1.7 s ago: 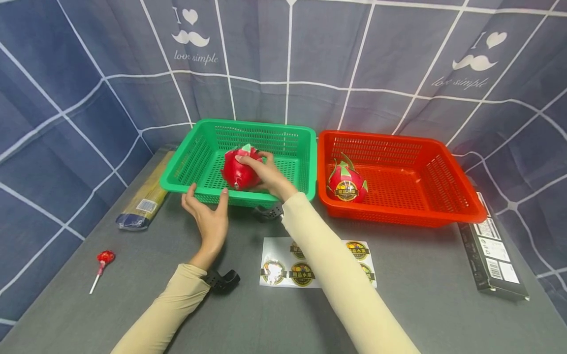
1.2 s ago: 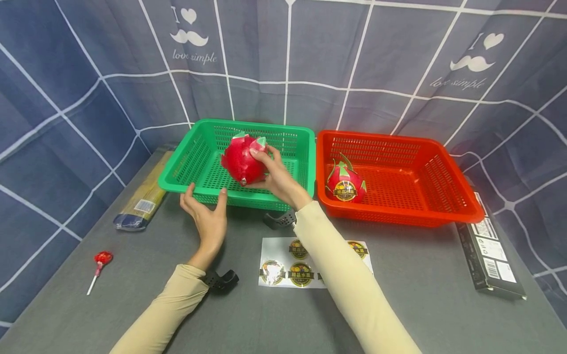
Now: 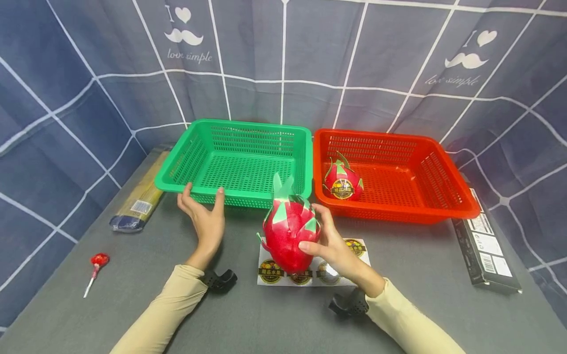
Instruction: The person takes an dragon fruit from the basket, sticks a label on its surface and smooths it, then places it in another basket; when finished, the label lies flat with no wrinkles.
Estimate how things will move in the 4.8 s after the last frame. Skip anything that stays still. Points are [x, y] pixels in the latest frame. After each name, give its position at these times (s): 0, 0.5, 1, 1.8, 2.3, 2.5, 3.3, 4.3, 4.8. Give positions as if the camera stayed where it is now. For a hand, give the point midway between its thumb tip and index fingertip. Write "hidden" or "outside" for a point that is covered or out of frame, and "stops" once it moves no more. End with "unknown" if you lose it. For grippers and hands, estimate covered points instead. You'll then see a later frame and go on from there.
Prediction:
large red dragon fruit: [291, 234] [318, 279] [325, 303] [324, 307] stops
right hand: [302, 225] [327, 275] [330, 294] [331, 302] [328, 300] [327, 301] [340, 247] [303, 236] [302, 240]

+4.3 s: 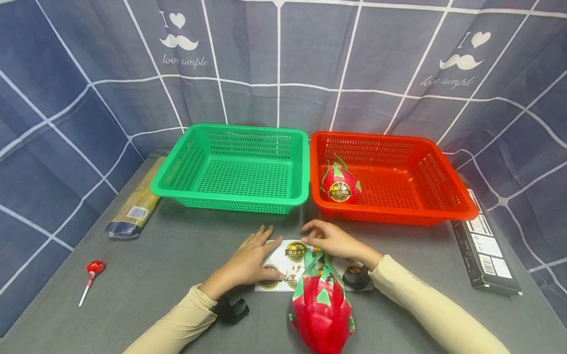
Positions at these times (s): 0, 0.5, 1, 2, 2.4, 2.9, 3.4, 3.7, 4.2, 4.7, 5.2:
large red dragon fruit: [322, 312] [322, 312] [322, 312] [322, 312] [322, 312] [322, 312] [324, 313] [325, 312] [325, 312] [306, 267] [301, 257]
round black and gold label: [296, 251] [296, 251] [296, 251] [308, 240] [314, 242] [322, 256] [330, 272] [332, 273] [336, 269] [335, 260] [320, 268]
left hand: [281, 260] [281, 260] [281, 259] [281, 259] [287, 252] [305, 281] [315, 289] [320, 294] [321, 297] [299, 254] [291, 246]
right hand: [301, 240] [300, 243] [300, 242] [308, 235] [315, 237] [326, 250] [333, 268] [336, 268] [342, 261] [338, 252] [323, 260]

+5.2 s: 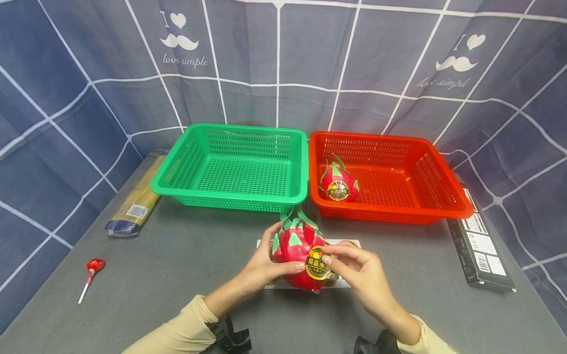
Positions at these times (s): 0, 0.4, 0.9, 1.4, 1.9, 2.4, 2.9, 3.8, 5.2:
large red dragon fruit: [299, 255] [300, 255] [301, 256] [307, 260] [308, 264] [308, 265] [309, 263] [300, 254] [300, 254]
round black and gold label: [319, 264] [321, 265] [324, 265] [327, 271] [329, 275] [330, 276] [330, 274] [321, 264] [319, 267]
right hand: [322, 257] [323, 258] [326, 257] [331, 251] [323, 258] [326, 261] [333, 255] [312, 282] [297, 290]

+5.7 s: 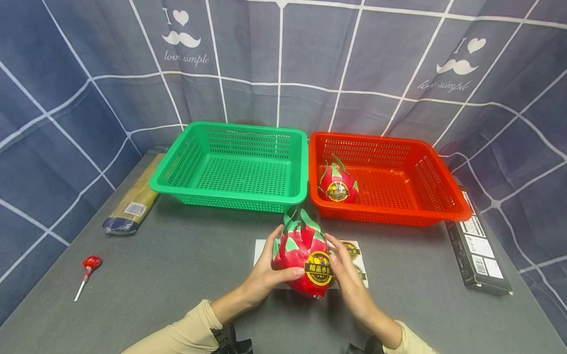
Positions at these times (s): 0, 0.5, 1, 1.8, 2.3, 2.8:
large red dragon fruit: [302, 258] [302, 260] [305, 263] [361, 294] [393, 222] [386, 166]
round black and gold label: [319, 268] [320, 271] [321, 276] [379, 321] [406, 246] [395, 176]
left hand: [290, 248] [292, 249] [296, 251] [295, 252] [322, 209] [328, 197]
right hand: [324, 248] [315, 257] [319, 257] [374, 283] [409, 217] [394, 160]

